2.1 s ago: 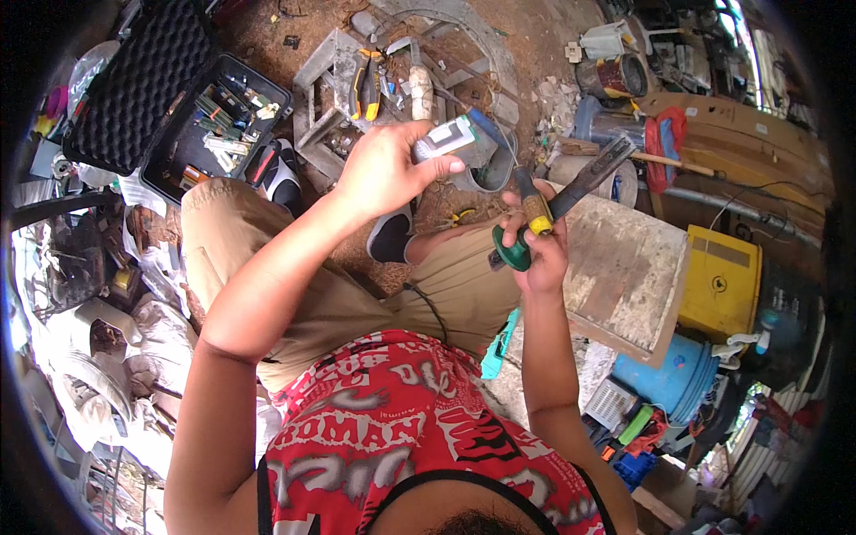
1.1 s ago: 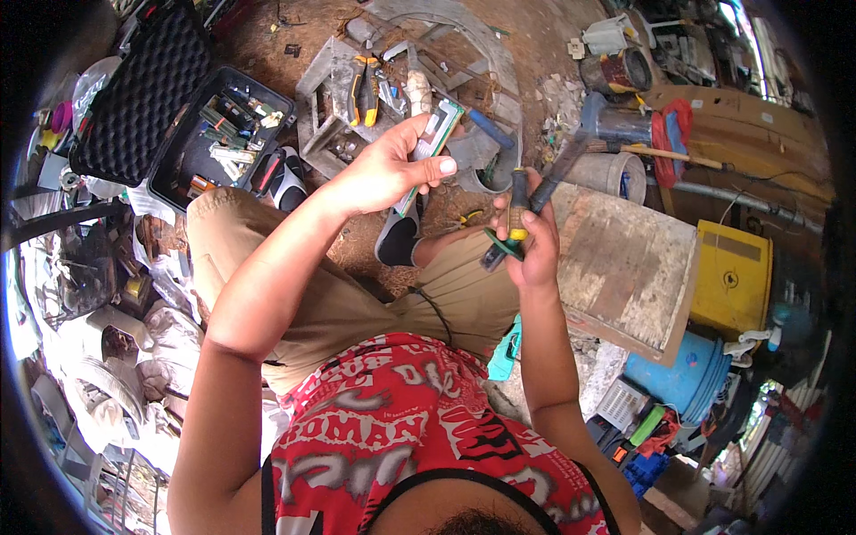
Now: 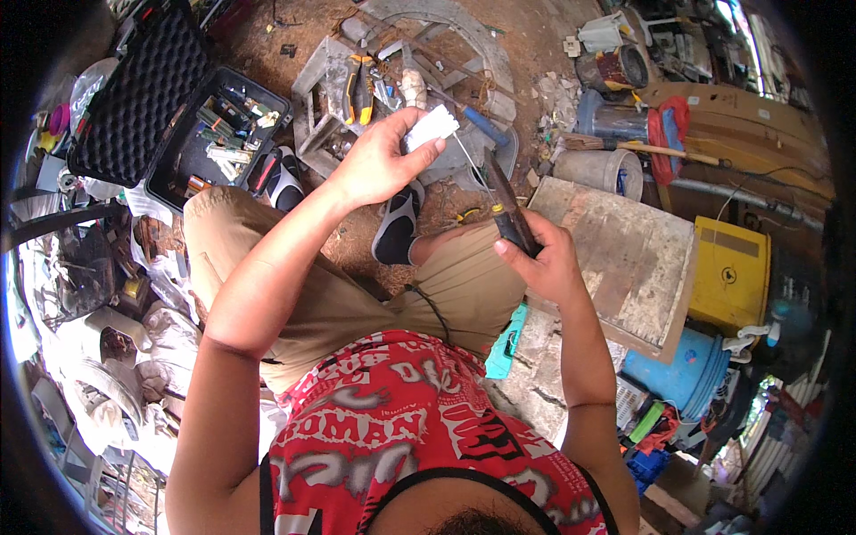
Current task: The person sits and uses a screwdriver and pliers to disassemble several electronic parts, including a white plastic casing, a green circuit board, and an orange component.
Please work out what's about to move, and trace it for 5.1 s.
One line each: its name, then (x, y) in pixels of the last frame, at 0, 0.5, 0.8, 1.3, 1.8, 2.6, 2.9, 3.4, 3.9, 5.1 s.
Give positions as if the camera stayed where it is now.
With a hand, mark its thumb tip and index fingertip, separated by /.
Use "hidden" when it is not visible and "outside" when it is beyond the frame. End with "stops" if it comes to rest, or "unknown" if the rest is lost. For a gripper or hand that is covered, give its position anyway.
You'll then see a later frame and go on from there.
green circuit board in silver-white casing: (428, 131) (430, 132) (430, 132) (431, 135) (433, 136) (438, 147) (427, 151) (434, 152) (438, 155) (453, 192)
black and yellow screwdriver: (499, 213) (502, 211) (504, 206) (508, 209) (515, 209) (522, 218) (554, 206) (529, 196) (544, 189) (486, 172)
steel chisel with green hand guard: (510, 207) (519, 206) (518, 204) (543, 200) (550, 203) (555, 203) (582, 208) (556, 202) (566, 207) (516, 187)
left hand: (441, 144)/(434, 129) (442, 148)/(430, 136) (439, 150)/(433, 132) (443, 150)/(433, 132) (444, 152)/(438, 137) (445, 171)/(447, 143) (448, 175)/(453, 142) (428, 176)/(442, 119) (427, 169)/(431, 145) (421, 194)/(443, 180)
right hand: (499, 246)/(505, 218) (503, 243)/(507, 219) (506, 234)/(508, 211) (517, 242)/(516, 222) (524, 236)/(525, 218) (531, 247)/(529, 226) (556, 233)/(551, 209) (523, 230)/(533, 198) (553, 233)/(544, 201) (470, 210)/(495, 192)

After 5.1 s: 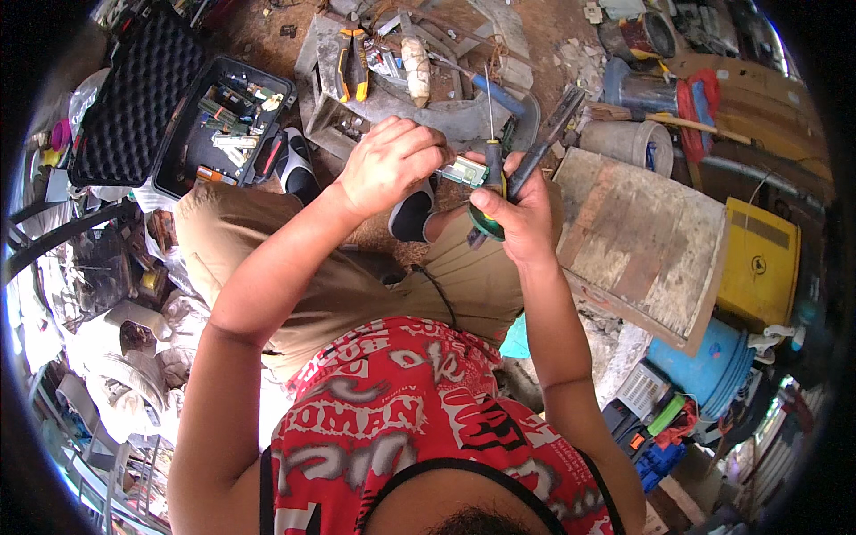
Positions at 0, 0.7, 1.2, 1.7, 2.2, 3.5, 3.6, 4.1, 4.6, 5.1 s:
green circuit board in silver-white casing: (459, 170) (450, 159) (441, 119) (438, 116) (418, 125) (421, 132) stops
black and yellow screwdriver: (494, 147) (503, 145) (539, 149) (531, 150) (544, 144) (530, 62) (528, 61) (510, 65) (558, 86) (513, 111)
steel chisel with green hand guard: (528, 163) (536, 163) (570, 168) (569, 168) (594, 166) (557, 75) (549, 71) (543, 72) (605, 100) (545, 98)
left hand: (424, 173)/(445, 157) (437, 173)/(433, 142) (421, 151)/(430, 115) (423, 144)/(426, 111) (403, 129)/(407, 117) (404, 135)/(412, 125) stops
right hand: (475, 191)/(505, 169) (484, 187)/(510, 168) (538, 188)/(550, 157) (538, 186)/(549, 156) (554, 176)/(574, 153) (528, 77)/(543, 72) (519, 75)/(536, 69) (519, 81)/(530, 73) (570, 106)/(590, 104) (526, 125)/(541, 109)

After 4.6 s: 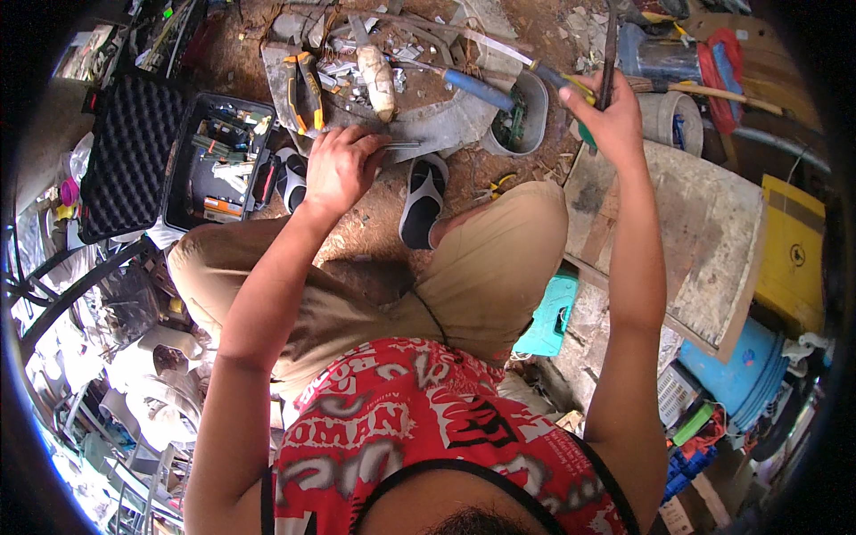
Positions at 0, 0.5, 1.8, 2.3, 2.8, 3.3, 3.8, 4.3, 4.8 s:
black and yellow screwdriver: (540, 70) (483, 113) (430, 78) stops
steel chisel with green hand guard: (606, 78) (526, 87) (659, 98) (646, 87) (538, 69) (516, 77) (485, 72) (474, 65) (473, 66)
blue-handled screwdriver: (477, 90) (477, 90) (602, 88) (577, 69) (471, 77) (458, 85) (438, 77) (435, 67) (434, 69)
left hand: (379, 154)/(384, 141) (380, 153)/(385, 139) (385, 158)/(378, 145) (387, 154)/(381, 141) (382, 154)/(378, 143) (381, 155)/(375, 145) (385, 151)/(377, 134) (404, 147)/(391, 128) (414, 152)/(397, 124)
right hand: (564, 91)/(589, 85) (508, 124)/(524, 101) (610, 90)/(619, 79) (630, 59)/(603, 45) (484, 65)/(479, 55) (454, 81)/(463, 60) (421, 79)/(438, 49) (407, 74)/(431, 51) (408, 84)/(434, 61)

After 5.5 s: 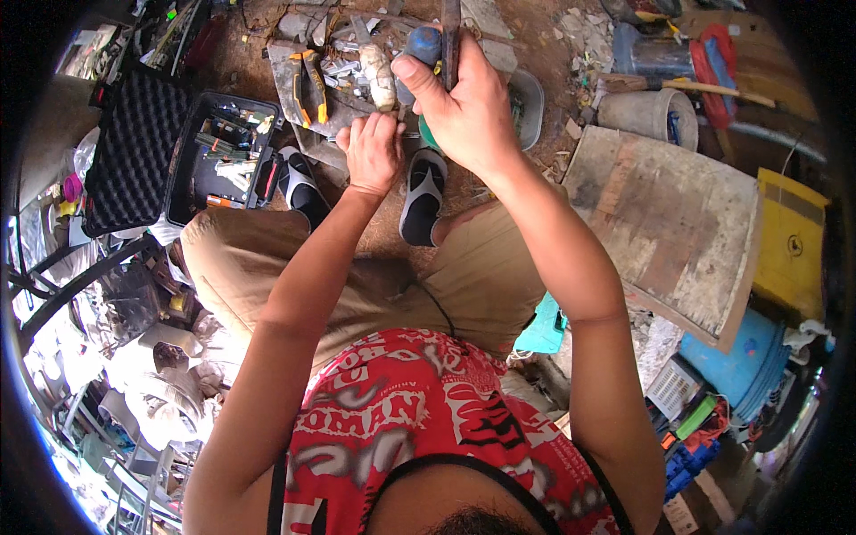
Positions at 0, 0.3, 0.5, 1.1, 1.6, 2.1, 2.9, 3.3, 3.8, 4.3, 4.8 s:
steel chisel with green hand guard: (451, 56) (484, 53) (480, 62) (470, 52) (448, 48) (559, 68) (609, 104) (487, 85) (487, 79) (459, 49) (489, 103)
blue-handled screwdriver: (420, 53) (442, 57) (443, 63) (437, 49) (417, 41) (432, 66) (449, 80) (432, 97) (442, 94) (428, 50) (437, 114)
left hand: (400, 132)/(394, 124) (424, 148)/(393, 112) (423, 153)/(392, 120) (418, 136)/(398, 115) (403, 125)/(395, 120) (404, 130)/(399, 118) (412, 130)/(406, 121) (405, 131)/(401, 123) (424, 142)/(396, 122) (417, 141)/(398, 133) (369, 146)/(384, 123)
right hand: (398, 69)/(426, 58) (422, 51)/(442, 38) (421, 68)/(445, 47) (422, 51)/(449, 36) (400, 39)/(429, 18) (548, 89)/(544, 38) (549, 102)/(550, 27) (430, 146)/(446, 54) (424, 111)/(433, 81) (407, 69)/(413, 49) (409, 125)/(420, 101)

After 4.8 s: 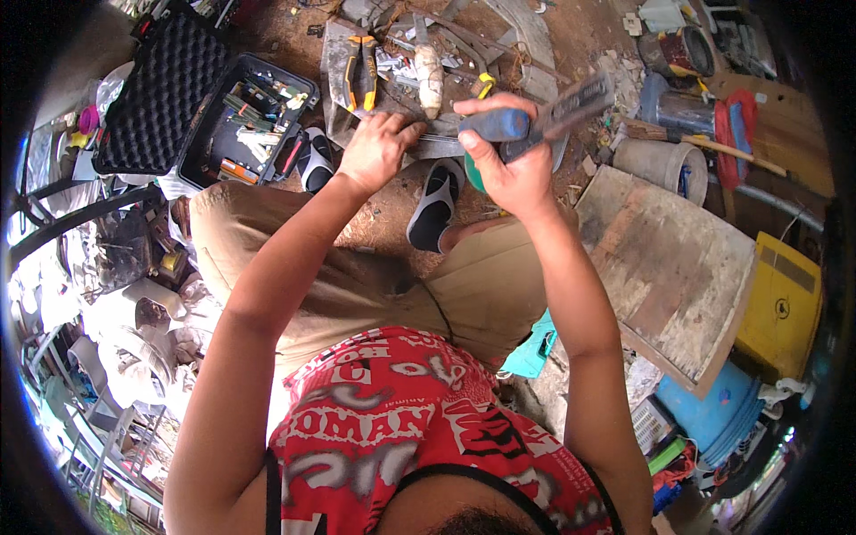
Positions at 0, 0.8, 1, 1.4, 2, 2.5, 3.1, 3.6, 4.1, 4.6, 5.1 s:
green circuit board in silver-white casing: (435, 139) (434, 146) (436, 147) (427, 170) (378, 202) (387, 236) (355, 186) (344, 178) (353, 189) (402, 259) (407, 269)
steel chisel with green hand guard: (542, 128) (495, 44) (532, 41) (565, 84) (480, 142) (483, 152) (467, 172) (428, 148) (473, 254) stops
blue-handled screwdriver: (492, 127) (483, 47) (509, 44) (541, 83) (499, 98) (492, 95) (481, 110) stops
left hand: (405, 142)/(424, 123) (403, 151)/(421, 134) (405, 150)/(424, 132) (377, 162)/(389, 157) (333, 202)/(337, 196) (337, 227)/(363, 209) (357, 209)/(355, 190) (338, 193)/(354, 180) (347, 208)/(354, 195) (382, 281)/(374, 263) (400, 298)/(398, 261)
right hand: (465, 131)/(479, 111) (460, 60)/(473, 38) (486, 51)/(500, 32) (545, 92)/(554, 67) (503, 135)/(481, 106) (501, 140)/(478, 103) (477, 154)/(479, 129) (441, 151)/(452, 131) (408, 169)/(419, 140) (394, 282)/(399, 263) (416, 276)/(416, 257)

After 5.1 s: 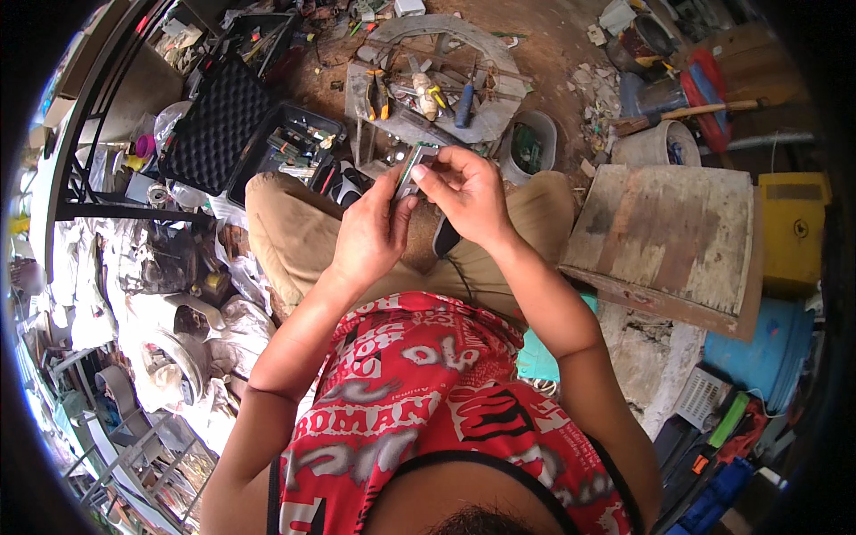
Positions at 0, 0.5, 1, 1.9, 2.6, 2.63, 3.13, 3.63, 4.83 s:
green circuit board in silver-white casing: (413, 173) (427, 166) (418, 175) (414, 188) (412, 189) (413, 189) (422, 188) (422, 183) (415, 187)
left hand: (411, 199)/(406, 166) (411, 195)/(417, 156) (422, 206)/(415, 158) (406, 194)/(412, 173) (406, 199)/(414, 175) (407, 198)/(415, 174) (415, 197)/(410, 189) (424, 201)/(414, 172) (408, 197)/(419, 176)
right hand: (419, 172)/(420, 168) (430, 170)/(425, 146) (421, 175)/(421, 148) (420, 197)/(418, 189) (433, 190)/(425, 178) (433, 189)/(425, 177) (438, 186)/(431, 171) (437, 175)/(433, 164) (425, 198)/(423, 189)

